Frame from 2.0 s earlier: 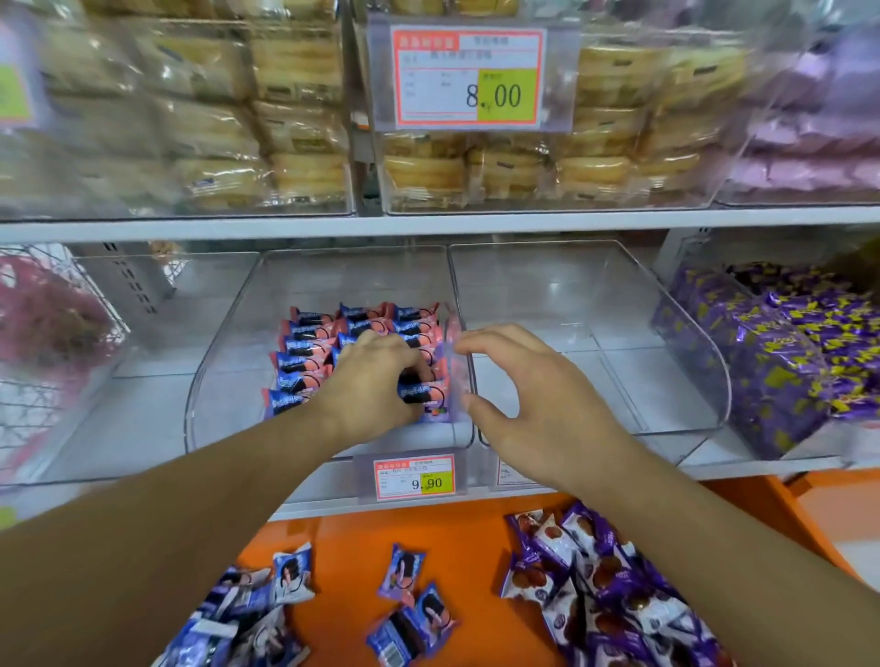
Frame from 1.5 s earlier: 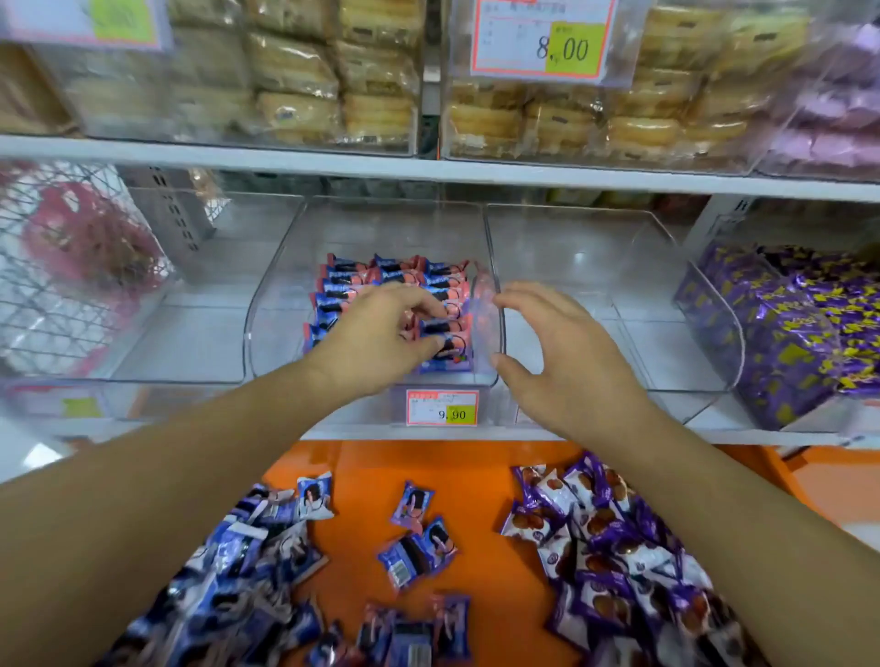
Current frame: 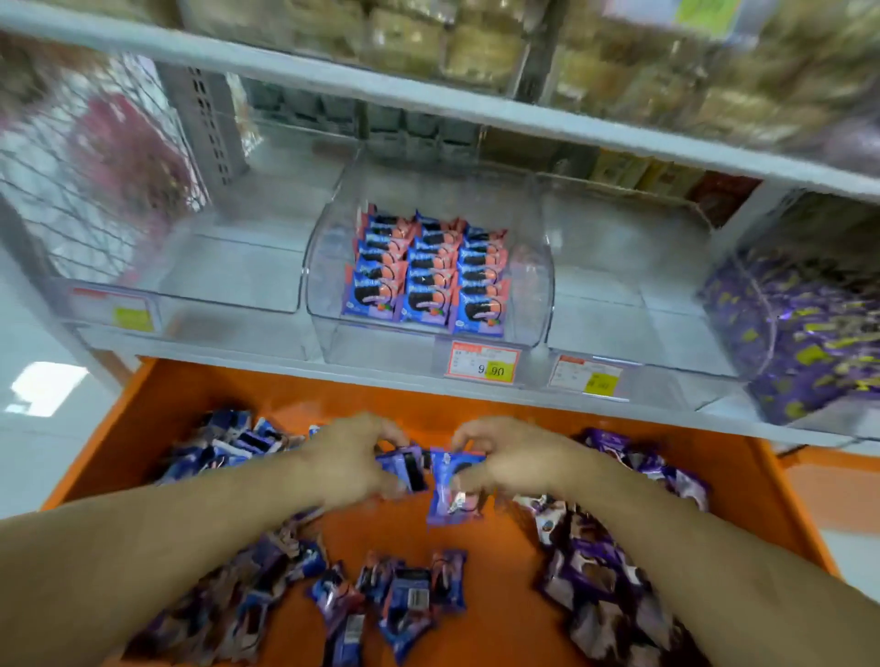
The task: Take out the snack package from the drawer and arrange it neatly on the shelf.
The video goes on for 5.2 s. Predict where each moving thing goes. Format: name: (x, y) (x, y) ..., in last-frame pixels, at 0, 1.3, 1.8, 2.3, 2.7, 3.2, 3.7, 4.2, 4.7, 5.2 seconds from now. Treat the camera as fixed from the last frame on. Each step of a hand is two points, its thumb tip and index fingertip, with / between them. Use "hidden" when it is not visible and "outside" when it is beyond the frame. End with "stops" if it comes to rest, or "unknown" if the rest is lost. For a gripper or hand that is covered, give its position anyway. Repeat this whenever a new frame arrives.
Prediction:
blue and pink cookie packet: (403, 468) (290, 255) (298, 251) (342, 270) (400, 266) (372, 320) (367, 321) stops
blue and pink cookie packet: (457, 485) (409, 274) (358, 304) (362, 306) stops
blue and pink cookie packet: (334, 594) (334, 594) (334, 594) (334, 594) (334, 594) (334, 594) (334, 594) (334, 594) (340, 590) (359, 522)
left hand: (400, 491)/(406, 462) (287, 264)/(288, 229) (277, 261)/(275, 222) (325, 280)/(313, 228) (305, 264)/(310, 195) (304, 276)/(317, 198) (304, 275)/(320, 202) (348, 547)/(367, 503) (330, 568)/(373, 538) (353, 540)/(352, 512)
right hand: (452, 491)/(452, 462) (428, 288)/(422, 252) (365, 308)/(365, 291) (383, 261)/(361, 222) (399, 270)/(397, 245) (362, 330)/(363, 307) (374, 317)/(374, 287) (428, 505)/(417, 481) (427, 478)/(408, 450) (427, 489)/(420, 464)

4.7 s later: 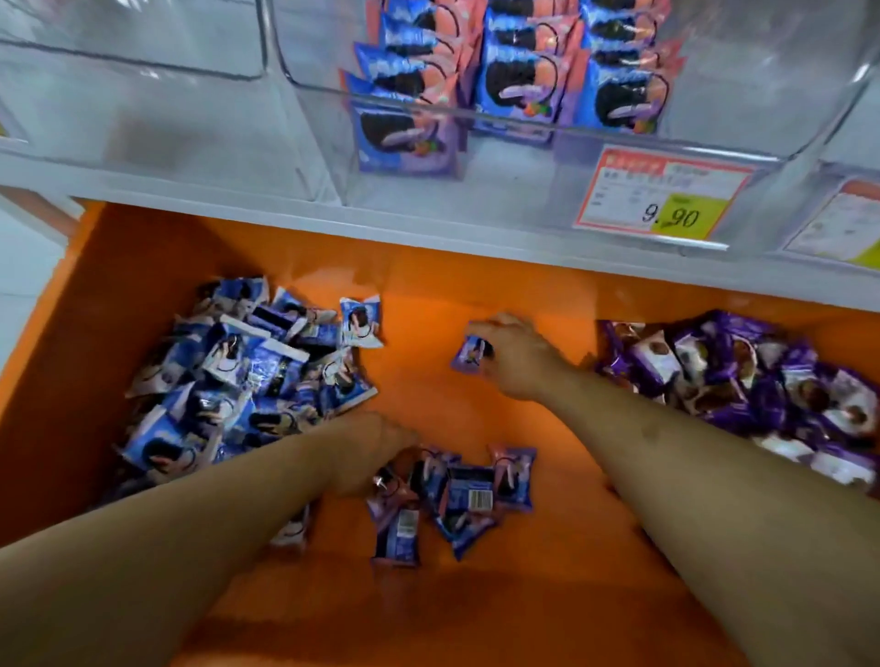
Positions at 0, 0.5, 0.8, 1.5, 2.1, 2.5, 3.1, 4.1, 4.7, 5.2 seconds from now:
blue and pink cookie packet: (474, 353) (495, 365) (547, 346) (777, 31) (368, 69) (377, 112) (397, 136) (394, 157) stops
blue and pink cookie packet: (390, 488) (410, 431) (399, 364) hidden hidden hidden outside outside outside (508, 99)
left hand: (377, 465)/(425, 432) (403, 452)/(400, 417) (440, 381)/(407, 320) outside outside outside outside outside outside outside
right hand: (489, 364)/(465, 330) (499, 391)/(491, 358) (566, 405)/(580, 302) unknown

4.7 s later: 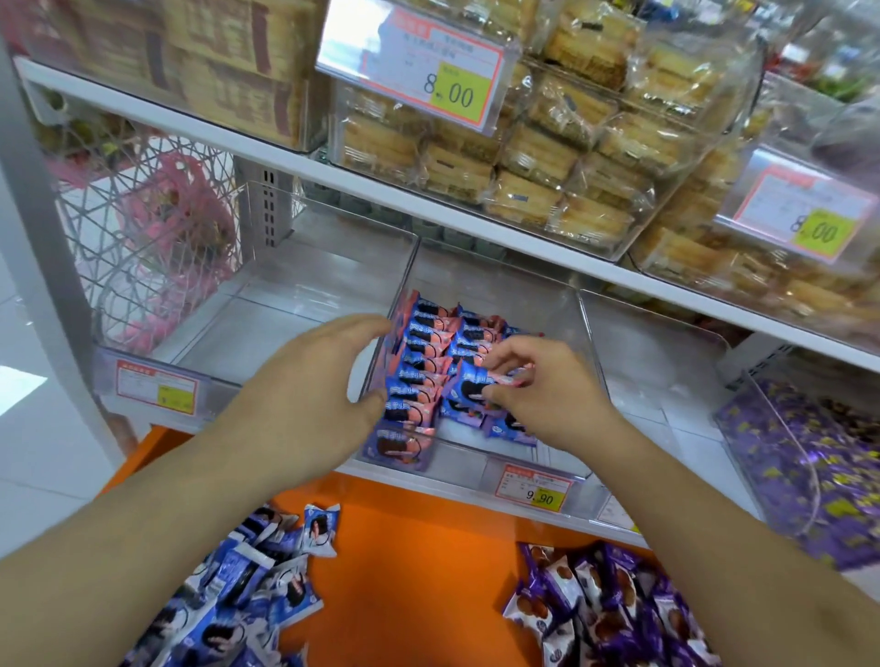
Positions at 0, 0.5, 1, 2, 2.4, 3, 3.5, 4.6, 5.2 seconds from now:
blue and pink cookie packet: (474, 392) (462, 418) (470, 425) stops
blue and pink cookie packet: outside outside outside (376, 644) (487, 554) (526, 484) (498, 469) (489, 423) (473, 436)
blue and pink cookie packet: outside outside outside (471, 652) (580, 554) (655, 498) (632, 491) (678, 454) (647, 453)
left hand: (385, 384)/(397, 311) (383, 392)/(404, 324) (436, 572)/(458, 547) (376, 647)/(385, 613) (488, 573)/(482, 523) (519, 497)/(508, 457) (514, 480)/(520, 435) (485, 428)/(497, 410) (469, 444)/(479, 425)
right hand: (487, 393)/(486, 373) (462, 423)/(467, 404) (490, 544)/(488, 554) (471, 664)/(477, 627) (568, 548)/(571, 503) (658, 501)/(643, 448) (622, 498)/(634, 454) (667, 448)/(686, 432) (643, 445)/(648, 419)

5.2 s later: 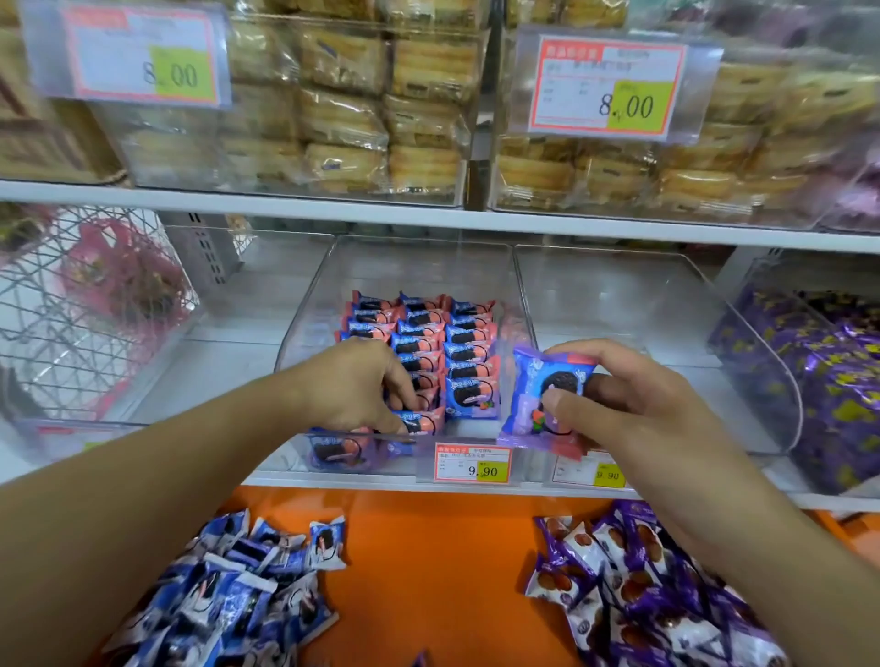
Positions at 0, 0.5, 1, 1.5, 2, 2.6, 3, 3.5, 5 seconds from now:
blue and pink cookie packet: (549, 400) (444, 388) (410, 417) (400, 431) (396, 440) (398, 453) stops
blue and pink cookie packet: outside outside outside outside outside outside outside outside (354, 487)
blue and pink cookie packet: outside outside outside outside outside outside outside outside (476, 481)
left hand: (407, 432)/(417, 410) (398, 396)/(409, 382) (388, 379)/(409, 376) (284, 386)/(307, 332) (281, 379)/(297, 321) (289, 394)/(309, 350) outside outside (394, 496)/(379, 462)
right hand: (546, 393)/(544, 364) (448, 404)/(443, 363) (413, 438)/(416, 398) (419, 431)/(404, 400) (411, 436)/(404, 416) (401, 417)/(394, 406) outside/(435, 665) outside (498, 467)/(472, 456)

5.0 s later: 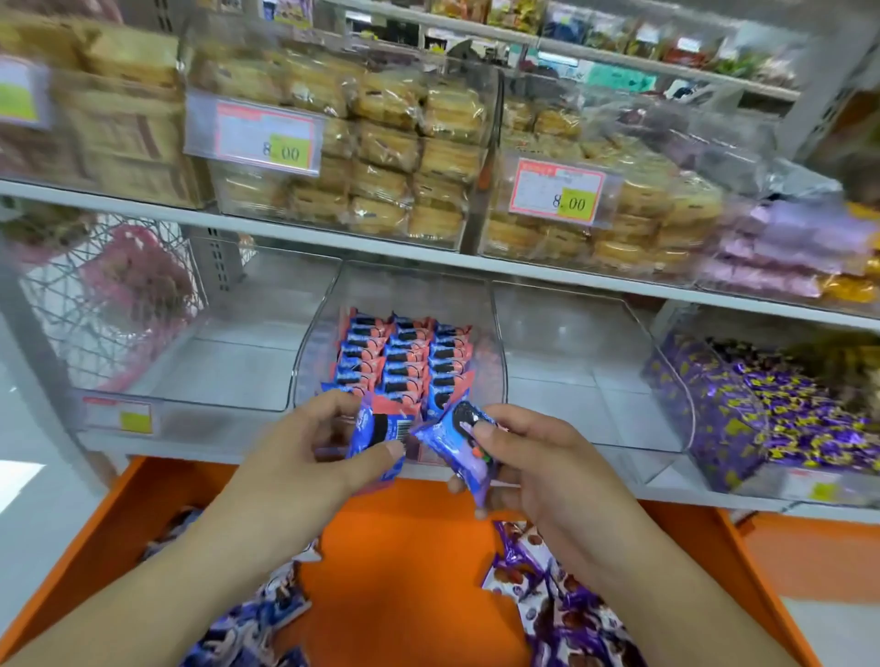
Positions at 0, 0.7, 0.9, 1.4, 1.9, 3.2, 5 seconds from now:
blue and pink cookie packet: (381, 433) (403, 436) (398, 435) (404, 419) (455, 409) hidden (443, 400)
blue and pink cookie packet: (461, 440) (476, 457) (478, 447) (510, 416) (557, 391) (449, 394) (445, 413)
left hand: (405, 445)/(394, 424) (396, 457)/(385, 405) (392, 462)/(381, 385) (404, 433)/(390, 403) (450, 417)/(448, 398) (446, 402)/(451, 386) (349, 660)/(354, 636)
right hand: (476, 432)/(457, 428) (481, 444)/(468, 435) (484, 454)/(470, 436) (506, 417)/(503, 388) (549, 395)/(554, 380) (512, 410)/(500, 362) outside/(370, 660)

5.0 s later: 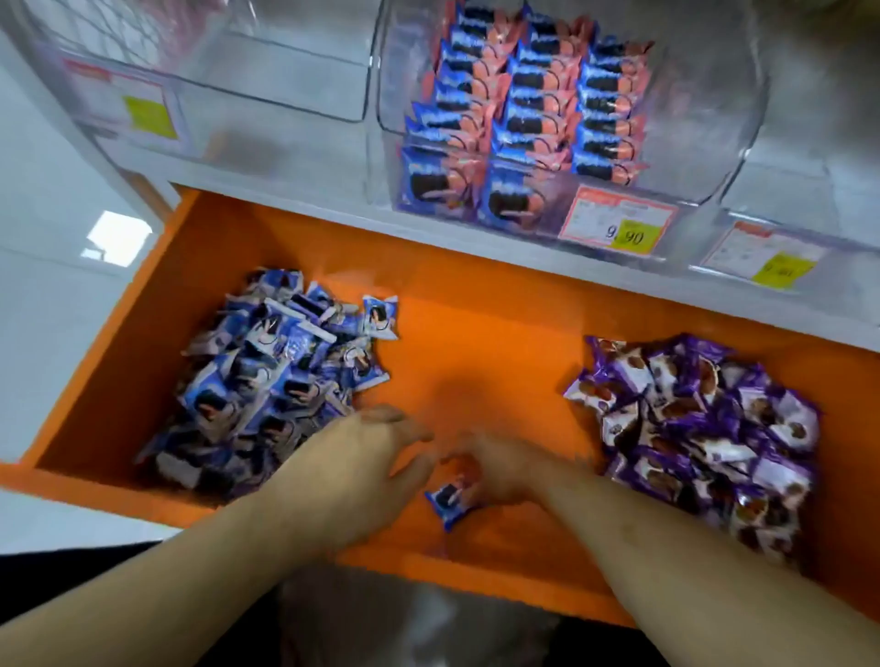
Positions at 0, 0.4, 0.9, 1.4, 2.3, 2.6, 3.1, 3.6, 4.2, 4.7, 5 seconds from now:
blue and pink cookie packet: (452, 498) (449, 485) (572, 281) (647, 147) (625, 196) (621, 190) (619, 194) (622, 204) (620, 206) (610, 193) (604, 186)
left hand: (439, 445)/(442, 421) (436, 435)/(435, 425) (581, 306)/(607, 261) (660, 139)/(673, 108) (617, 183)/(630, 180) (627, 164)/(639, 160) (615, 179)/(625, 177) (615, 190)/(628, 191) (606, 192)/(620, 194) (819, 254)/(835, 273) (675, 405)/(690, 407)
right hand: (468, 468)/(449, 437) (461, 503)/(458, 471) (631, 268)/(661, 179) (834, 105)/(853, 2) (782, 137)/(774, 68) (781, 134)/(773, 63) (776, 134)/(770, 62) (778, 134)/(769, 62) (781, 138)/(775, 57) outside (786, 456)/(771, 423)

